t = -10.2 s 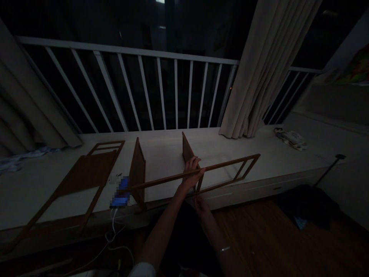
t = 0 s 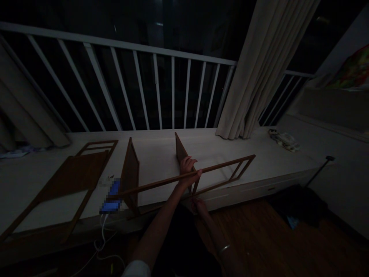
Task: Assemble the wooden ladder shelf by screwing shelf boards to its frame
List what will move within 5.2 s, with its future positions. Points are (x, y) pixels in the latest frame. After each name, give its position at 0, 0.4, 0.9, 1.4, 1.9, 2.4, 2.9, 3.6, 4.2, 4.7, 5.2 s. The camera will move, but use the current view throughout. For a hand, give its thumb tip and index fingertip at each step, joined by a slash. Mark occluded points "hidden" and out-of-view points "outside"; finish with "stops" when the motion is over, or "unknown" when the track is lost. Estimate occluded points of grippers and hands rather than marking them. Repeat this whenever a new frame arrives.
left hand: (202, 171)/(199, 164) (202, 172)/(196, 171) (201, 171)/(196, 171) (202, 171)/(197, 171) (201, 171)/(196, 171) (201, 170)/(196, 170) (202, 171)/(197, 170) (205, 173)/(200, 173) stops
right hand: (194, 197)/(193, 205) (194, 199)/(192, 202) (194, 202)/(194, 200) (193, 198)/(193, 202) (194, 200)/(193, 200) (193, 199)/(194, 198) (193, 199)/(191, 202) (196, 204)/(194, 206) stops

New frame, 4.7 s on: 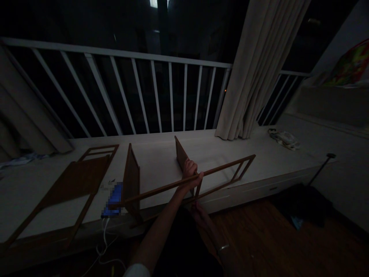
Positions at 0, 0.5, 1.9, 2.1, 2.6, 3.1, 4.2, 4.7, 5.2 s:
right hand: (196, 205)/(195, 205) (196, 206)/(193, 206) (197, 203)/(197, 200) (197, 203)/(196, 200) (198, 201)/(202, 198) (197, 200)/(195, 194) (192, 197)/(193, 197) (192, 198)/(191, 199) (191, 198)/(190, 201)

